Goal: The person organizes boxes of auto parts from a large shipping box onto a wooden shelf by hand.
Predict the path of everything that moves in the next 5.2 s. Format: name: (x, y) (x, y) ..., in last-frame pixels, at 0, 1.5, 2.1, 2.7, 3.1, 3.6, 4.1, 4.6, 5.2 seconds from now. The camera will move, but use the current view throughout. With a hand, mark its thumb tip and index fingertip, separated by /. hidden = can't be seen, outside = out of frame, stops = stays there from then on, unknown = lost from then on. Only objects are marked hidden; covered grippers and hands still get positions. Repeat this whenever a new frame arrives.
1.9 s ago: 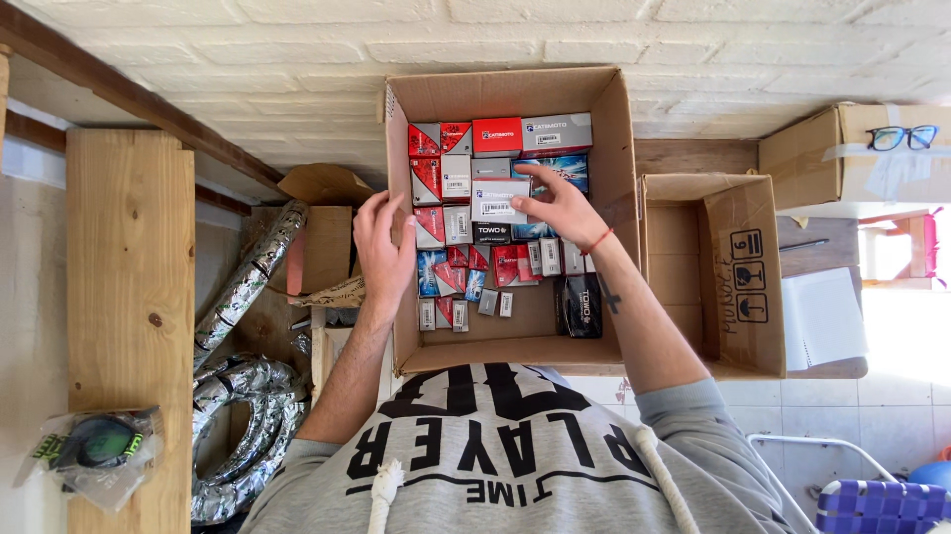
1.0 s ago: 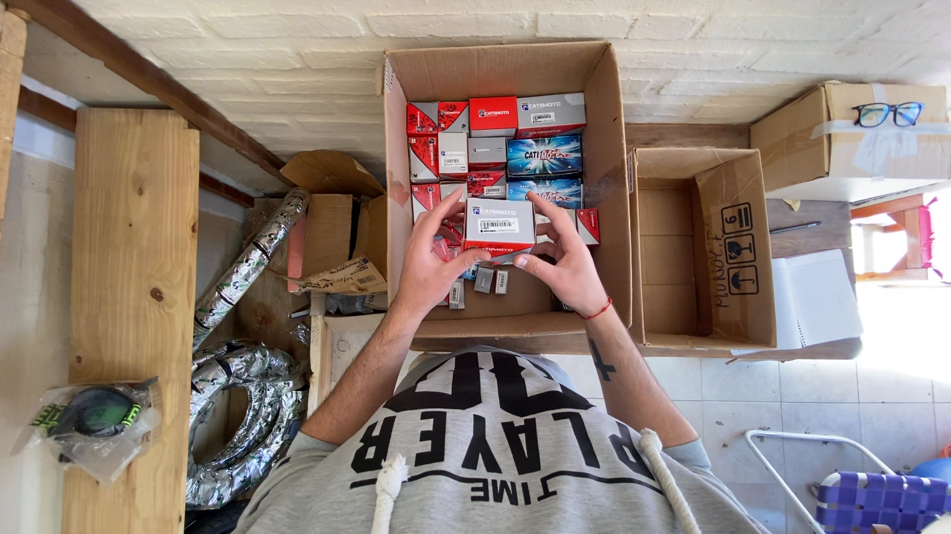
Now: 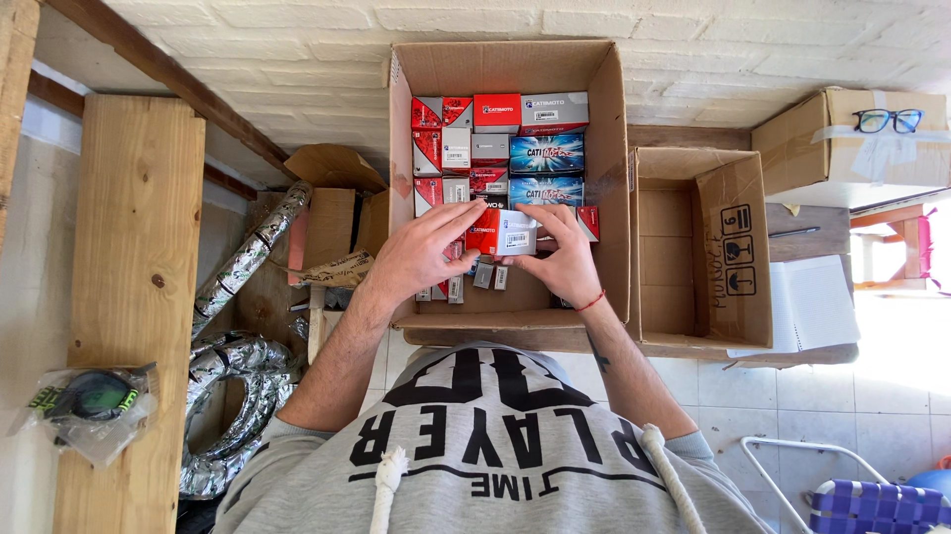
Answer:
grey and red Catimoto box: (501, 233) (497, 231) (494, 231) (500, 229) (500, 221) (505, 219) stops
metal part in clear plastic bag: hidden hidden (499, 232) (502, 231) (500, 223) (496, 222) (485, 218) (455, 212) (438, 195)
left hand: (472, 250)/(482, 209) (479, 253)/(480, 202) (481, 253)/(475, 200) (471, 225)/(480, 189) (463, 213)/(475, 183) (486, 224)/(490, 221) (469, 220)/(467, 214) (442, 215)/(434, 192) (432, 210)/(424, 185)
right hand: (505, 261)/(522, 203) (510, 250)/(523, 202) (523, 235)/(499, 195) (518, 234)/(516, 200) (515, 234)/(523, 198) (507, 234)/(520, 197) (512, 224)/(527, 194) (517, 219)/(535, 194) (514, 222)/(534, 197)

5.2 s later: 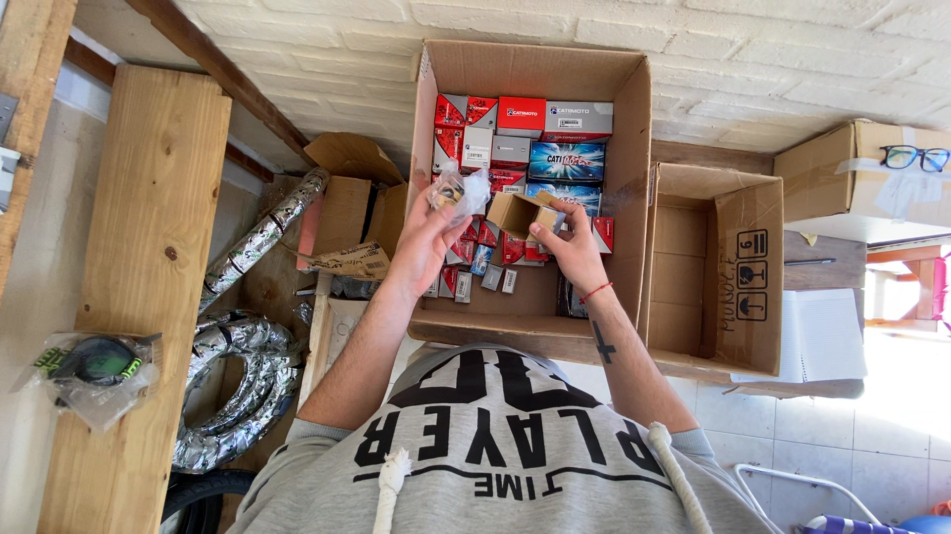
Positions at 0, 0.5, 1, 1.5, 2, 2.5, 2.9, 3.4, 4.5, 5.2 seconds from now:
grey and red Catimoto box: (525, 217) (524, 219) (521, 212) (514, 218) (504, 235) (506, 232) (508, 243) (513, 249) (399, 284) (318, 395)
metal part in clear plastic bag: (458, 193) (501, 218) (505, 217) (513, 219) (509, 238) hidden hidden hidden hidden hidden
left hand: (451, 207)/(444, 182) (492, 234)/(498, 212) (499, 232)/(502, 201) (485, 239)/(506, 227) (488, 245)/(483, 212) (498, 247)/(495, 219) (481, 232)/(499, 221) (487, 249)/(502, 241) (380, 347)/(374, 342) (268, 487)/(269, 473)
right hand: (531, 226)/(553, 204) (520, 230)/(538, 204) (519, 228)/(540, 200) (522, 228)/(536, 202) (565, 217)/(528, 193) (514, 251)/(515, 210) (515, 274)/(523, 222) (521, 295)/(530, 231) (404, 350)/(395, 309) (305, 489)/(268, 447)

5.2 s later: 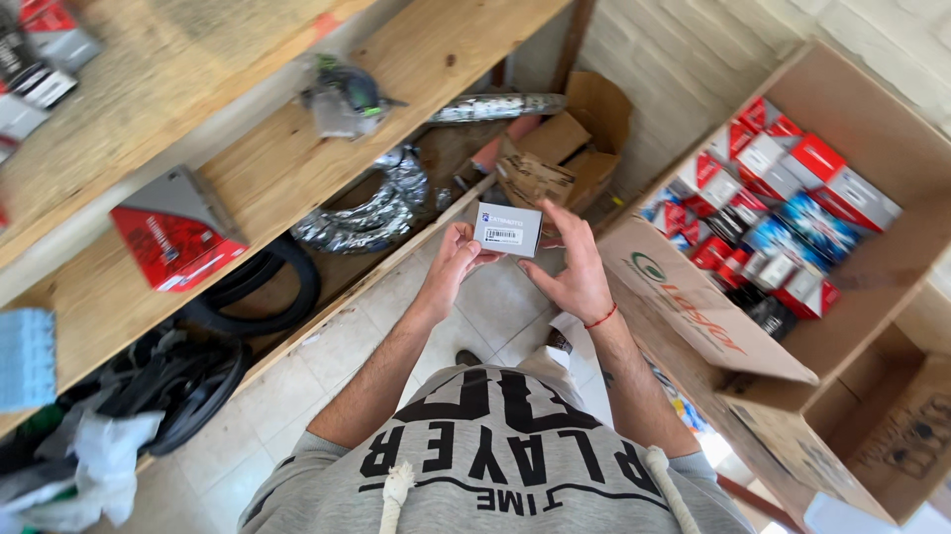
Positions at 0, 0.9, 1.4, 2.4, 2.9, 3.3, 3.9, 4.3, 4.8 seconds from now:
grey and red Catimoto box: (507, 230) (291, 241) (181, 169) (41, 152) (31, 134) (24, 131) (38, 149) stops
left hand: (477, 244)/(477, 238) (276, 260)/(248, 241) (258, 336)/(265, 335) (211, 390)/(220, 391) (214, 367)/(224, 368) (231, 360)/(240, 363) (220, 366)/(230, 369) (217, 385)/(223, 392) (312, 320)/(314, 322)
right hand: (520, 261)/(547, 201) (322, 258)/(312, 223) (199, 190)/(187, 135) (52, 188)/(7, 151) (42, 162)/(2, 136) (40, 155)/outside (307, 287)/(310, 276) (429, 368)/(435, 370) (463, 408)/(467, 406)

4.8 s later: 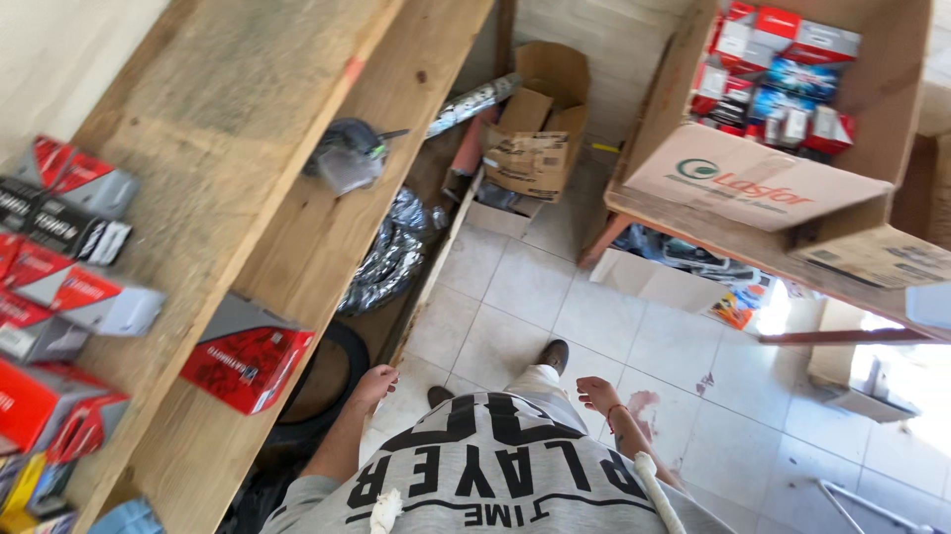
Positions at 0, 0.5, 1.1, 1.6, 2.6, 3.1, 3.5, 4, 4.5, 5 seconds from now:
orange-red and white small box: (733, 40) (733, 40) (733, 40) (733, 40) (733, 40) (733, 40) (735, 36) (739, 40) (796, 1) outside
left hand: (403, 367)/(402, 369) (558, 269)/(562, 272) (718, 96)/(730, 98) (732, 35)/(745, 23) (730, 5)/outside (726, 6)/outside (729, 5)/outside (733, 3)/outside outside outside
right hand: (573, 380)/(574, 378) (674, 370)/(673, 369) (808, 197)/(818, 177) (833, 137)/(823, 138) (790, 66)/(784, 58) (725, 38)/(757, 33) (724, 34)/(755, 29) (733, 39)/(747, 48) outside/(791, 9) (826, 10)/outside

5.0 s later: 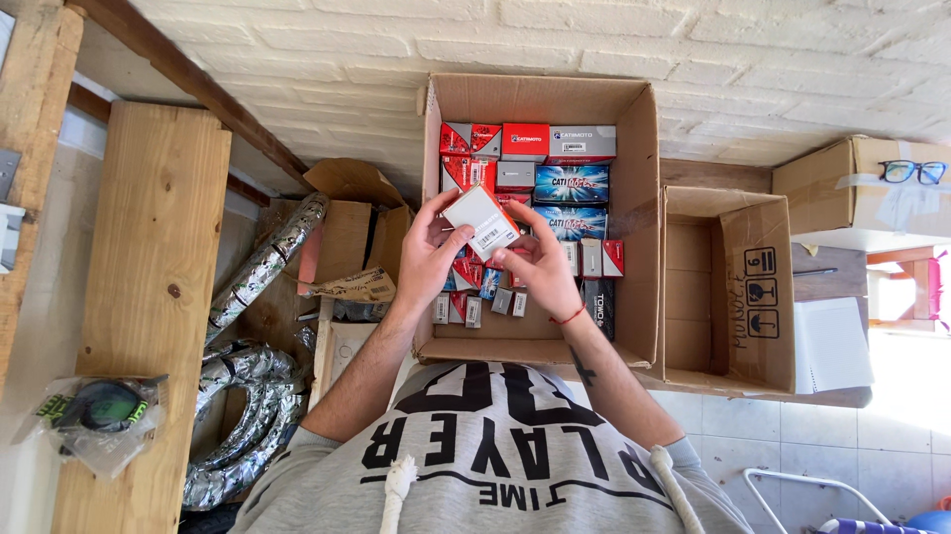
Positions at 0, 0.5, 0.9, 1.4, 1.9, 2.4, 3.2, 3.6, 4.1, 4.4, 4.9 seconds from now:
orange-red and white small box: (481, 223) (493, 239) (504, 256) (505, 269) (485, 281) (495, 271) (498, 267) (498, 262) (504, 248) (504, 248) (523, 244)
dark flat part in plastic sleeve: hidden hidden hidden hidden hidden hidden (503, 268) (498, 261) (501, 249) stops
left hand: (474, 230)/(454, 191) (480, 242)/(467, 206) (478, 266)/(491, 233) (477, 282)/(488, 250) (450, 237)/(454, 224) (480, 286)/(483, 245) (494, 279)/(494, 231) (471, 250)/(486, 219) (497, 270)/(499, 244) (491, 262)/(495, 257) (493, 276)/(491, 237)
right hand: (489, 256)/(511, 200) (500, 268)/(509, 229) (512, 280)/(525, 233) (516, 291)/(525, 244) (501, 301)/(503, 256) (509, 295)/(527, 221) (510, 280)/(507, 240) (509, 274)/(510, 234) (509, 262)/(519, 226) (501, 267)/(516, 229) (514, 255)/(530, 227)

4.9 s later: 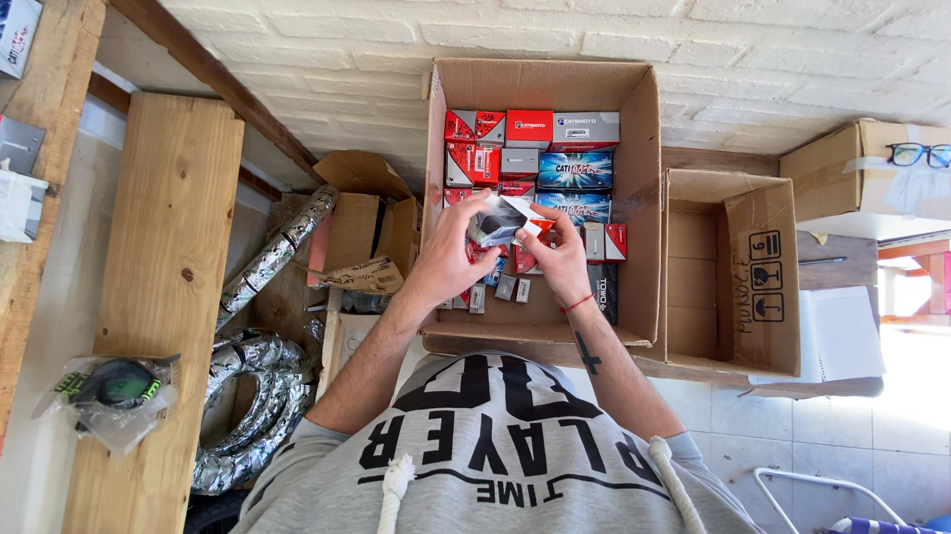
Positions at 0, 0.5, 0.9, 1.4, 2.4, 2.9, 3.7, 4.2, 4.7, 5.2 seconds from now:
orange-red and white small box: (525, 221) (533, 223) (543, 224) (532, 225) (507, 233) (514, 228) (516, 238) (514, 247) (504, 276) (444, 318)
dark flat part in plastic sleeve: (496, 224) (487, 228) (475, 205) (483, 214) (504, 231) (513, 227) hidden hidden hidden hidden
left hand: (494, 251)/(492, 211) (479, 249)/(482, 212) (448, 212)/(463, 216) (480, 238)/(467, 200) (497, 253)/(505, 238) (474, 237)/(495, 224) (507, 253)/(499, 229) (503, 254)/(505, 237) (499, 276)/(507, 259) (423, 321)/(421, 311)
right hand: (515, 232)/(532, 205) (521, 230)/(533, 207) (542, 229)/(554, 212) (535, 232)/(544, 211) (518, 239)/(519, 219) (532, 231)/(526, 218) (508, 246)/(509, 226) (521, 275)/(524, 229) (513, 278)/(508, 241) (457, 317)/(446, 279)

